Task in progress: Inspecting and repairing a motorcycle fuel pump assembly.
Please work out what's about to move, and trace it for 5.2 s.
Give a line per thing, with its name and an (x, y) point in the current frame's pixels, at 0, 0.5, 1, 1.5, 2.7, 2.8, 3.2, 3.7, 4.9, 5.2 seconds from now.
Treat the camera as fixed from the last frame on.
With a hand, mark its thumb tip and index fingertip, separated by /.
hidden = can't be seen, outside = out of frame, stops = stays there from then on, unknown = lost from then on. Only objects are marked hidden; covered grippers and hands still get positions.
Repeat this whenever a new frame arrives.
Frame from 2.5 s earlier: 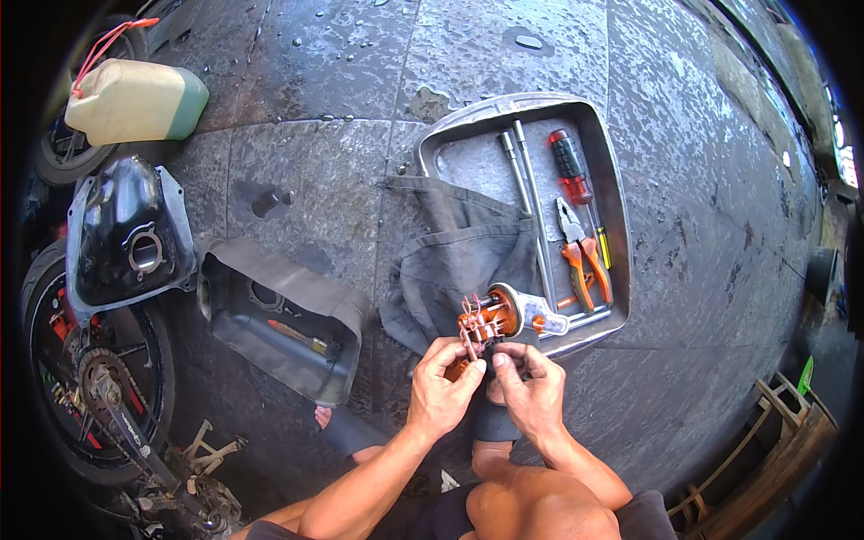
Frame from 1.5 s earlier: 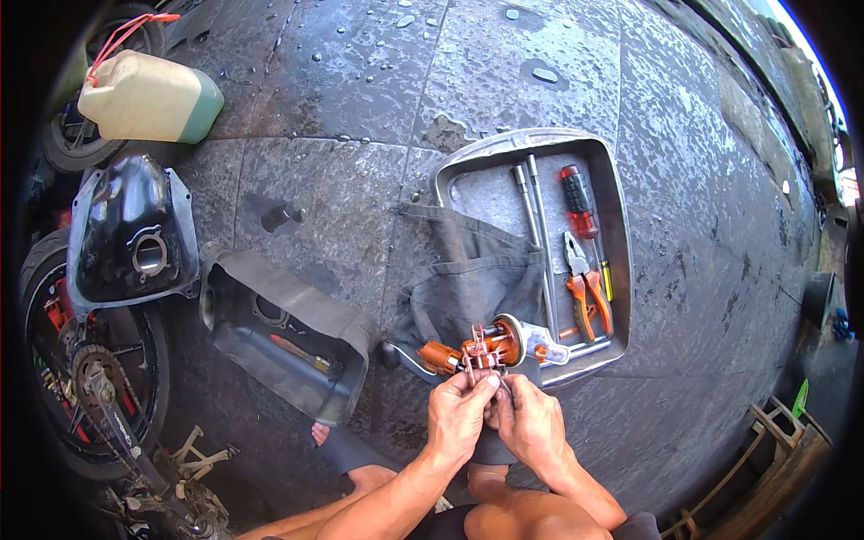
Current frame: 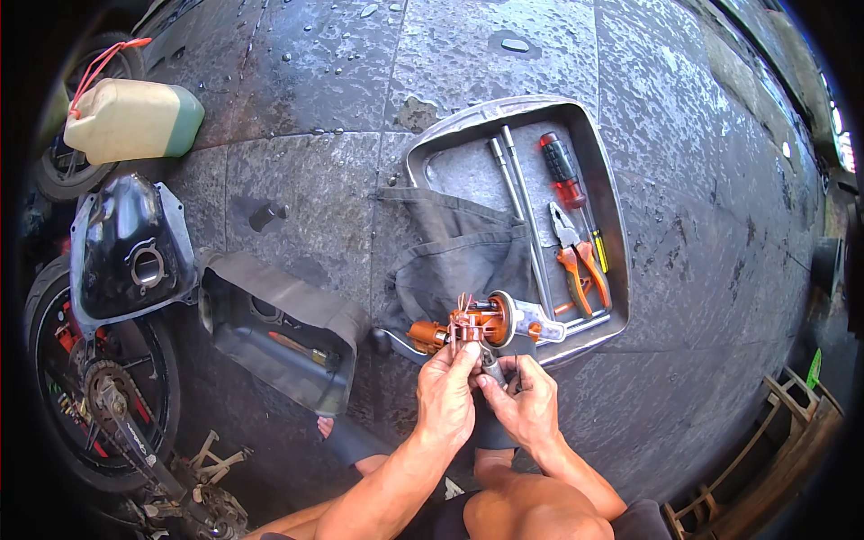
orange pump housing with float arm: (427, 333) (426, 334) (428, 332) (430, 330) (445, 341) (446, 341) (459, 383) (467, 379) hidden hidden
left hand: (470, 342)/(475, 344) (468, 344)/(474, 342) (474, 346)/(480, 352) (476, 351)/(482, 349) (443, 359)/(435, 313) (446, 362)/(438, 321) (474, 383)/(452, 369) (469, 389)/(460, 360) (464, 387)/(471, 368) (465, 389)/(471, 371)
right hand: (484, 380)/(501, 368) (485, 379)/(505, 366) (483, 383)/(501, 369) (478, 385)/(496, 370) (494, 366)/(509, 349) (495, 366)/(510, 348) (496, 376)/(497, 364) (487, 373)/(486, 366) stops

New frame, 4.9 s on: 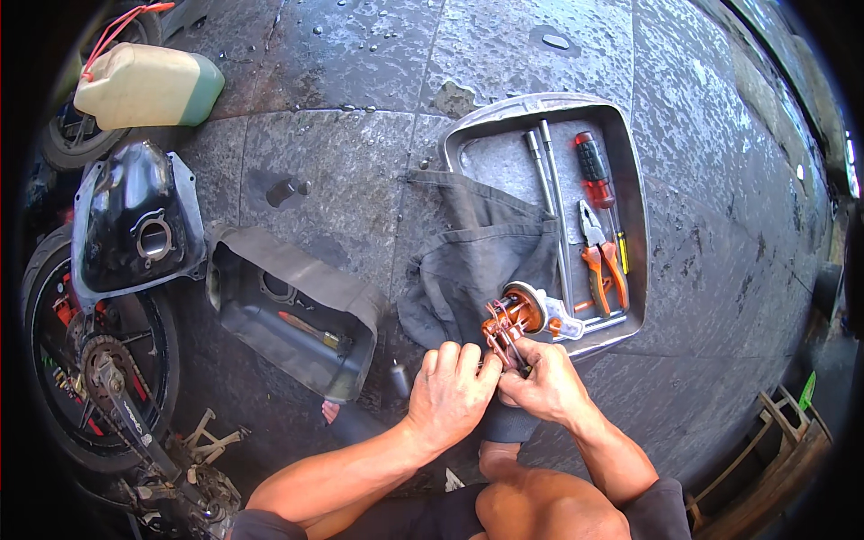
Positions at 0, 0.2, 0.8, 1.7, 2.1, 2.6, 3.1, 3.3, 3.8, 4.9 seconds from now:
orange fuel pump assembly with round flange: (520, 310) (521, 312) (540, 303) (546, 303) stops
silver cylindrical pump motor: hidden hidden (529, 363) hidden hidden (530, 341) (533, 341) (532, 340) hidden (532, 341)
small yellow and black screwdriver: hidden hidden (557, 342) (574, 337) (590, 332) (589, 336) stops
left hand: (480, 378)/(489, 360) (480, 380)/(489, 362) (463, 341)/(452, 315) (539, 351)/(526, 325) (529, 352)/(518, 338) (524, 355)/(526, 329) stops
right hand: (508, 371)/(502, 356) (507, 371)/(501, 357) (533, 360)/(532, 356) (552, 350)/(550, 339) (556, 341)/(557, 335) stops

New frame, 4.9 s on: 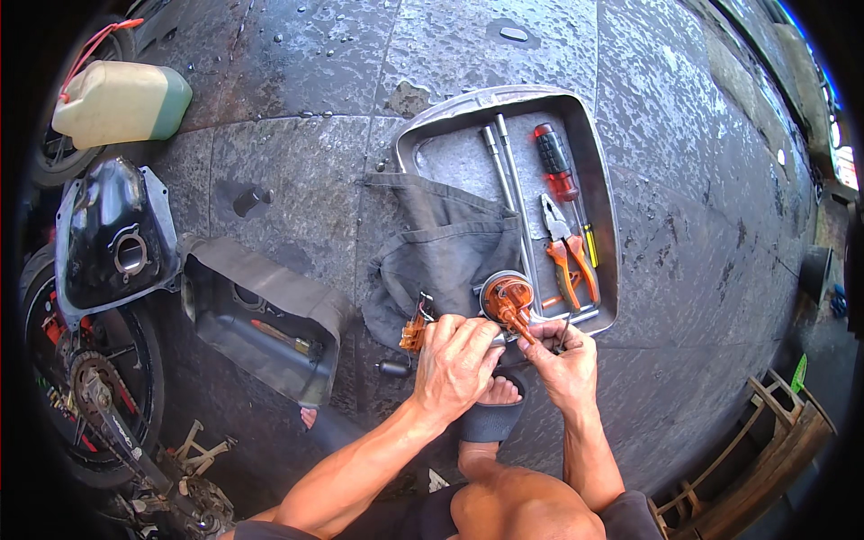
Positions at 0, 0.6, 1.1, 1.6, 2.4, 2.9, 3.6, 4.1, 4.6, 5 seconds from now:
orange pump housing with float arm: (414, 333) (414, 333) (414, 333) (414, 333) (414, 333) (418, 362) (445, 403) (428, 440) (416, 401) (420, 398)
silver cylindrical pump motor: (497, 340) (500, 344) (487, 355) (489, 361) (495, 355) (496, 346) stops
small yellow and black screwdriver: (562, 337) (559, 340) (561, 338) (547, 318) (541, 271) stops
left hand: (496, 352)/(494, 331) (498, 357)/(497, 334) (499, 364)/(488, 342) (498, 364)/(497, 339) (444, 355)/(413, 331) (442, 367)/(408, 343) (446, 420)/(444, 384) (444, 448)/(436, 424) (402, 365)/(438, 377) (403, 366)/(434, 374)
right hand: (522, 341)/(527, 333) (519, 344)/(524, 337) (523, 348)/(526, 336) (538, 333)/(542, 307) (514, 342)/(515, 332) (519, 357)/(523, 355) (463, 403)/(459, 382) (447, 422)/(440, 415) (440, 423)/(434, 376) (447, 422)/(436, 373)

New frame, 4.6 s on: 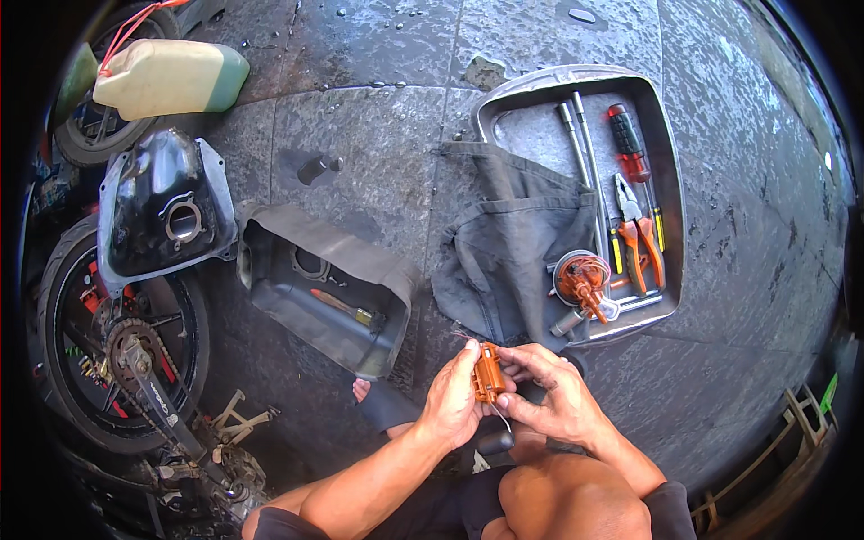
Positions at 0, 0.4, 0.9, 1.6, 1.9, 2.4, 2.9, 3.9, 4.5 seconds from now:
orange pump housing with float arm: (487, 374) (491, 371) (496, 369) (464, 334) (457, 334) (451, 334) (447, 335) (453, 329) (460, 390)
small yellow and black screwdriver: (616, 251) (616, 251) (616, 251) (616, 251) (616, 243) (651, 235) (485, 357) (469, 356) (484, 324)
left hand: (468, 339)/(503, 354) (469, 340)/(499, 351) (471, 336)/(496, 342) (428, 298)/(461, 299) (418, 294)/(454, 294) (408, 296)/(444, 290) (395, 298)/(433, 294) (401, 292)/(431, 292) (450, 331)/(481, 356)
right hand: (503, 400)/(501, 351) (510, 400)/(504, 348) (511, 397)/(506, 343) (618, 253)/(623, 237) (614, 258)/(621, 229) (638, 248)/(640, 236) (528, 405)/(506, 358) (510, 398)/(488, 345) (483, 347)/(461, 325)

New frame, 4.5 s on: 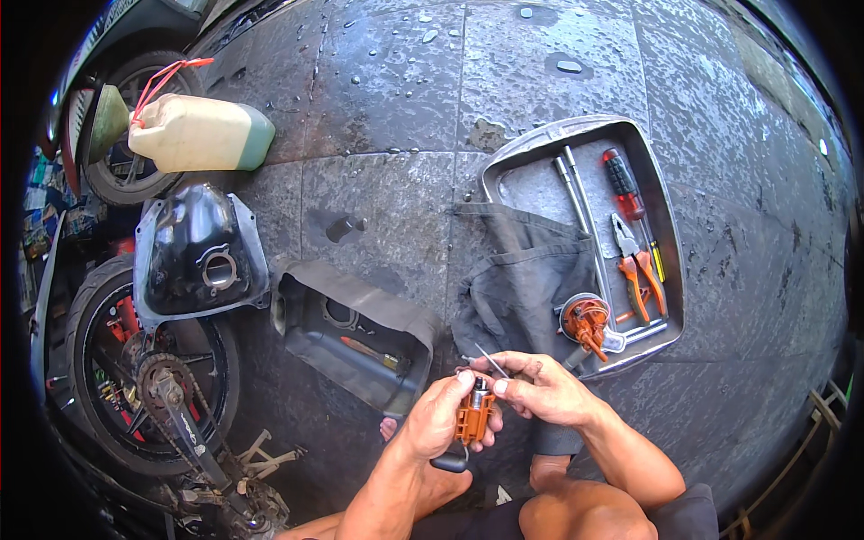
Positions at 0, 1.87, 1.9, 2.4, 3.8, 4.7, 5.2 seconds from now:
orange pump housing with float arm: (473, 420) (371, 469) (373, 468) (393, 438) (520, 425) (537, 407) (550, 390)
silver cylindrical pump motor: (575, 358) (575, 358) (575, 358) (575, 358) (574, 374) (556, 379) (563, 370)
silver cylindrical pump motor: (478, 396) (389, 363) (389, 362) (396, 350) stops
small yellow and black screwdriver: (494, 363) (373, 354) (373, 354) (576, 269) (653, 256) stops
left hand: (465, 371)/(494, 392) (371, 498)/(358, 443) (371, 498)/(359, 443) (365, 445)/(388, 405) (514, 432)/(541, 405) (540, 386)/(544, 377) (561, 363)/(554, 366)
right hand: (494, 383)/(476, 365) (400, 370)/(387, 345) (399, 370)/(388, 348) (561, 285)/(559, 258) (590, 362)/(574, 366) (567, 367)/(559, 356) (571, 357)/(566, 367)

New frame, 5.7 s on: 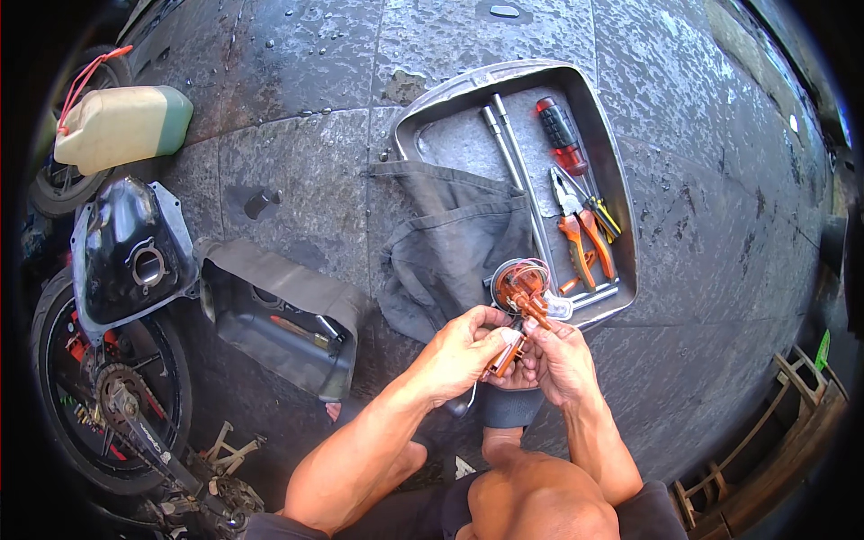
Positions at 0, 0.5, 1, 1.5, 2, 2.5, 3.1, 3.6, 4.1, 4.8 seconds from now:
orange fuel pump assembly with round flange: (522, 289) (525, 289) (520, 292) (524, 290) (519, 292) (508, 290) (495, 268) (498, 277) (503, 279) (520, 264)
orange pump housing with float arm: (504, 356) (499, 359) (498, 363) (503, 358) (486, 366) (467, 364) (454, 338) (461, 352) (473, 362) hidden
silver cylindrical pump motor: (514, 337) hidden hidden hidden hidden (480, 338) (465, 312) hidden hidden hidden
left hand: (512, 327)/(508, 325) (506, 333)/(501, 327) (504, 334)/(498, 329) (502, 324)/(496, 322) (493, 330)/(503, 331) (469, 325)/(486, 328) (439, 297)/(475, 307) (457, 329)/(452, 312) (472, 335)/(469, 320) (441, 293)/(439, 252)
right hand: (528, 323)/(523, 327) (519, 327)/(515, 331) (514, 330)/(513, 323) (517, 330)/(517, 324) (521, 328)/(506, 324) (526, 318)/(534, 258) (516, 286)/(524, 253) (472, 321)/(467, 318) (483, 320)/(474, 319) (509, 306)/(508, 303)

